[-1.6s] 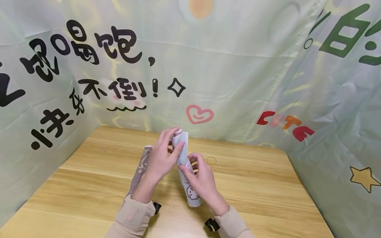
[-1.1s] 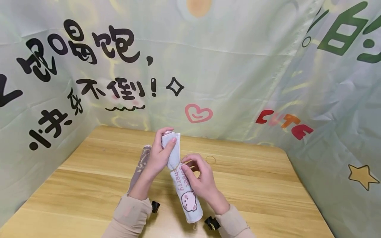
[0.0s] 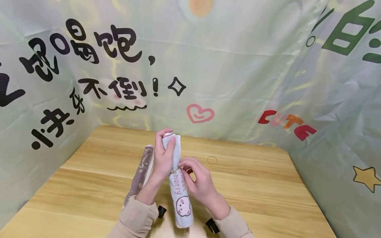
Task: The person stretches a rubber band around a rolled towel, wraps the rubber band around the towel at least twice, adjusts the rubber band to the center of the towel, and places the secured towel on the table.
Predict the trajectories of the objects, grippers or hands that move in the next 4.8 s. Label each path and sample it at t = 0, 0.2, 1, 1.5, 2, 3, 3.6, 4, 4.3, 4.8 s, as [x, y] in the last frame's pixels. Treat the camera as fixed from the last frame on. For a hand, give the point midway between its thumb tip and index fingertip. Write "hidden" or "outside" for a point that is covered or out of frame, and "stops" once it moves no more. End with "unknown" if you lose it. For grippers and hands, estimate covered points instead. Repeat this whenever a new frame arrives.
light blue rolled towel with bear print: [177, 180] [176, 181] [174, 173] [179, 173] [185, 166] [170, 181] [168, 177] [172, 170] [167, 160] [190, 150]
thin tan rubber band: [176, 171] [176, 173] [173, 169] [176, 169] [182, 164] [172, 175] [170, 172] [171, 167] [167, 159] [192, 150]
left hand: [176, 135] [178, 136] [169, 131] [169, 131] [178, 131] [175, 136] [166, 131] [160, 129] [148, 127] [168, 129]
right hand: [184, 168] [185, 172] [182, 172] [180, 169] [184, 166] [178, 175] [179, 176] [180, 168] [177, 169] [212, 162]

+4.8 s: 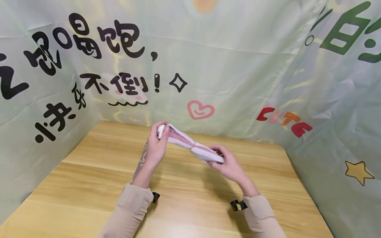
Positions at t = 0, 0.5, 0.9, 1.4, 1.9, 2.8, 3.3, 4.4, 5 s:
light blue rolled towel with bear print: [192, 145] [210, 140] [206, 139] [204, 141] stops
purple patterned rolled towel: [139, 167] [139, 167] [139, 167] [139, 167] [139, 167] [139, 167] [139, 167] [148, 179] [139, 188]
thin tan rubber band: [193, 145] [210, 139] [206, 138] stops
left hand: [170, 125] [190, 133] [188, 133] [187, 136] [188, 137] [158, 133] [147, 145] [169, 152] [173, 162]
right hand: [212, 157] [233, 144] [230, 141] [224, 144] [226, 142] [226, 147] [215, 154] [216, 157] [217, 159]

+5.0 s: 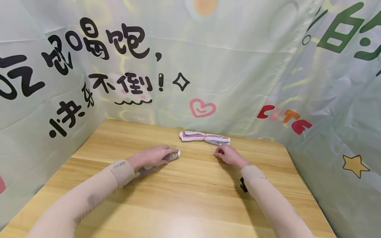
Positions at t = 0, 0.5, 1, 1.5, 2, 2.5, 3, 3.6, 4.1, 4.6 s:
purple patterned rolled towel: [147, 169] [159, 162] [177, 153] [186, 152] [190, 153] [192, 156] [189, 154] [190, 155] stops
thin tan rubber band: [215, 154] [212, 155] [202, 153] [205, 146] [208, 144] [210, 150] [213, 146] [210, 147] stops
left hand: [176, 158] [176, 159] [191, 144] [203, 145] [206, 148] [211, 153] [205, 148] [207, 149] [208, 151] [209, 154]
right hand: [219, 155] [215, 155] [203, 151] [210, 141] [214, 140] [215, 142] stops

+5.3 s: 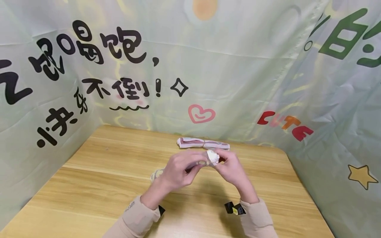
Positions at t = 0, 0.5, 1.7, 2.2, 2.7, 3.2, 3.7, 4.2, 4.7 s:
purple patterned rolled towel: [188, 167] [182, 165] [173, 167] [176, 163] [181, 161] [184, 168] [187, 164] [178, 167] [180, 173]
thin tan rubber band: [208, 160] [201, 162] [189, 153] [190, 151] [201, 156] [212, 164] [202, 164] [193, 149] [200, 148]
left hand: [209, 164] [200, 153] [180, 139] [185, 142] [201, 156] [208, 173] [201, 164] [190, 145] [195, 148]
right hand: [210, 162] [205, 181] [192, 164] [206, 152] [206, 155] [209, 154] [205, 159] [194, 169] [204, 151]

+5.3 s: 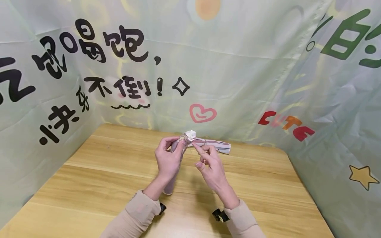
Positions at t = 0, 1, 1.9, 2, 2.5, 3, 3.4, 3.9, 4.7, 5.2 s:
purple patterned rolled towel: [177, 164] [182, 157] [186, 162] [187, 164] [184, 171] [196, 176] [195, 184] [193, 195] [187, 198] [199, 195]
thin tan rubber band: [190, 142] [202, 149] [207, 166] [207, 167] [200, 149] [199, 148] [193, 157] [193, 162] [189, 167] [191, 165]
left hand: [185, 139] [200, 153] [205, 168] [206, 167] [196, 147] [197, 148] [199, 148] [197, 157] [192, 158] [197, 155]
right hand: [198, 154] [207, 152] [214, 165] [215, 165] [212, 147] [207, 150] [200, 156] [201, 159] [199, 168] [199, 164]

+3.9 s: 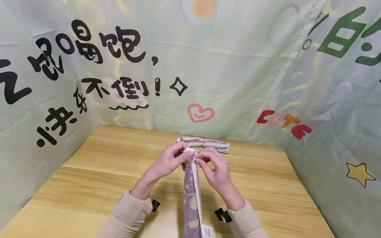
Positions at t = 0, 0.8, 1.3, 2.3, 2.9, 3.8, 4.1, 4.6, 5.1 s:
purple patterned rolled towel: [192, 194] [185, 198] [197, 195] [200, 192] [202, 191] [197, 189] [198, 188] [196, 186] [195, 184]
left hand: [195, 157] [190, 158] [195, 155] [191, 155] [191, 152] [191, 153] [191, 151] stops
right hand: [199, 159] [197, 168] [197, 163] [197, 163] [194, 163] [193, 163] [193, 161] [191, 168] [191, 165]

